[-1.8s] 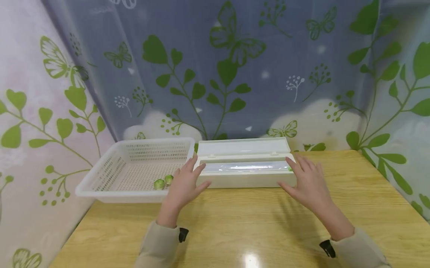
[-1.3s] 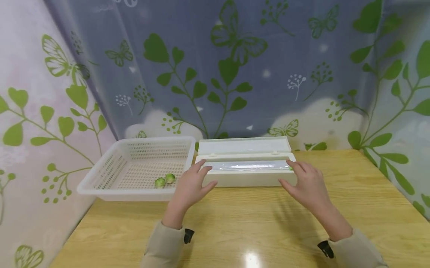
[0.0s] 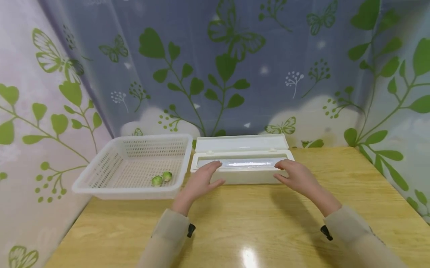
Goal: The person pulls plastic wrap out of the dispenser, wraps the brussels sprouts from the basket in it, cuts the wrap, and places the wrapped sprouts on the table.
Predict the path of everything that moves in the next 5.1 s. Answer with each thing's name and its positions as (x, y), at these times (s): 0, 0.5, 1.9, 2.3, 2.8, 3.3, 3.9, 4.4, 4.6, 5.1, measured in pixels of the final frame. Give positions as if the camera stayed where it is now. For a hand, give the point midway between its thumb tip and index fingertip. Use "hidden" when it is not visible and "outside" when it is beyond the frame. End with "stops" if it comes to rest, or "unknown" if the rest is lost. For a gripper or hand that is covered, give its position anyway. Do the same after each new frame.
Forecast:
left hand: (223, 169) (219, 165) (218, 167) (218, 164) (213, 162) (213, 158) stops
right hand: (271, 169) (268, 163) (270, 166) (270, 162) (273, 159) (269, 157) (269, 155) (270, 158) stops

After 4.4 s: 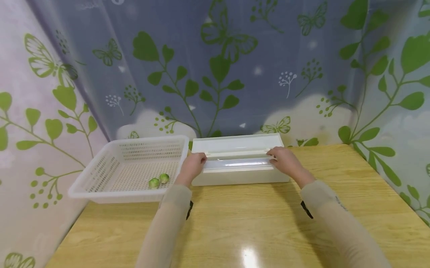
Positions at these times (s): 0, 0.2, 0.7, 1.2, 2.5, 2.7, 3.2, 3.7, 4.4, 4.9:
clear plastic wrap sheet: (237, 159) (237, 159) (238, 159) (237, 158) (237, 148) (237, 148) (237, 143) (237, 138) (237, 137) (238, 151)
left hand: (207, 159) (207, 159) (207, 159) (206, 158) (202, 143) (200, 141) (197, 131) (194, 123) (191, 122) (192, 147)
right hand: (265, 157) (266, 158) (267, 157) (269, 153) (272, 136) (273, 134) (276, 124) (280, 117) (284, 117) (285, 143)

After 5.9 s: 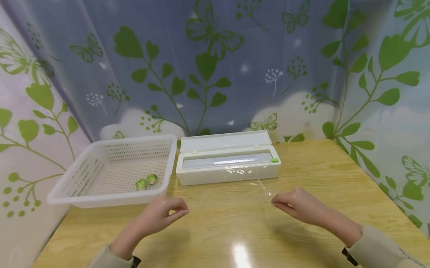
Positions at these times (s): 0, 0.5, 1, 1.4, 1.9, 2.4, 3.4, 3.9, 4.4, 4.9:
clear plastic wrap sheet: (230, 186) (233, 195) (233, 196) (232, 196) (232, 198) stops
left hand: (190, 209) (191, 225) (192, 227) (193, 227) (193, 226) (194, 219) (194, 224) (192, 226) (192, 226) (195, 219)
right hand: (270, 202) (279, 216) (279, 218) (279, 216) (276, 216) (274, 215) stops

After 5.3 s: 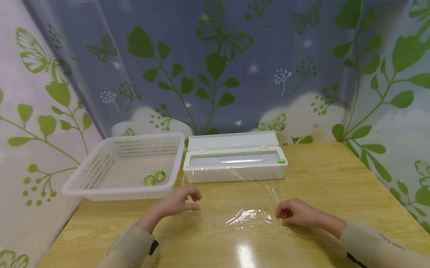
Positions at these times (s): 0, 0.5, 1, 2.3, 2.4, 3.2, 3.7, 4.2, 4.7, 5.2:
left hand: (202, 200) (194, 182) (183, 171) (154, 163) (154, 163) (156, 170) (155, 176) (155, 177) (154, 177) (154, 173)

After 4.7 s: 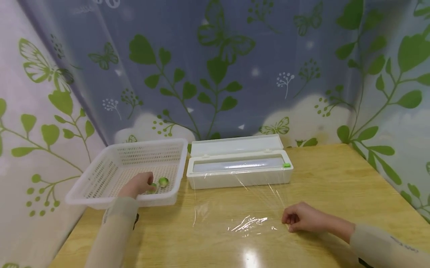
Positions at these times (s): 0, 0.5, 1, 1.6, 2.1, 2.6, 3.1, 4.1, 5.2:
green brussels sprout: (153, 188) (151, 182) (153, 162) (185, 163) (211, 173) (232, 189) (242, 209) (242, 213) (241, 219)
left hand: (158, 183) (157, 179) (157, 160) (186, 160) (213, 172) (233, 187) (243, 207) (242, 211) (225, 207)

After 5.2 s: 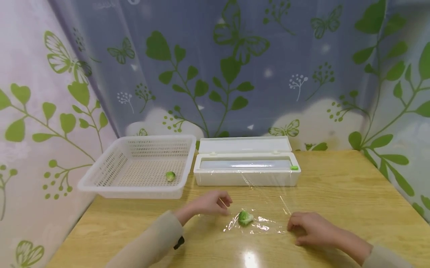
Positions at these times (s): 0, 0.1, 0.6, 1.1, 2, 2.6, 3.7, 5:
clear plastic wrap sheet: (245, 203) (245, 203) (246, 202) (248, 203) (248, 200) (249, 197) (248, 191) (246, 190)
green brussels sprout: (245, 218) (245, 218) (245, 218) (245, 218) (245, 218) (244, 213) (243, 200) (245, 198)
left hand: (230, 205) (227, 206) (213, 218) (211, 225) (212, 228) (209, 222) (209, 195) (204, 196)
right hand: (288, 232) (288, 232) (291, 229) (291, 229) (289, 208) (288, 200) (285, 195) (285, 190)

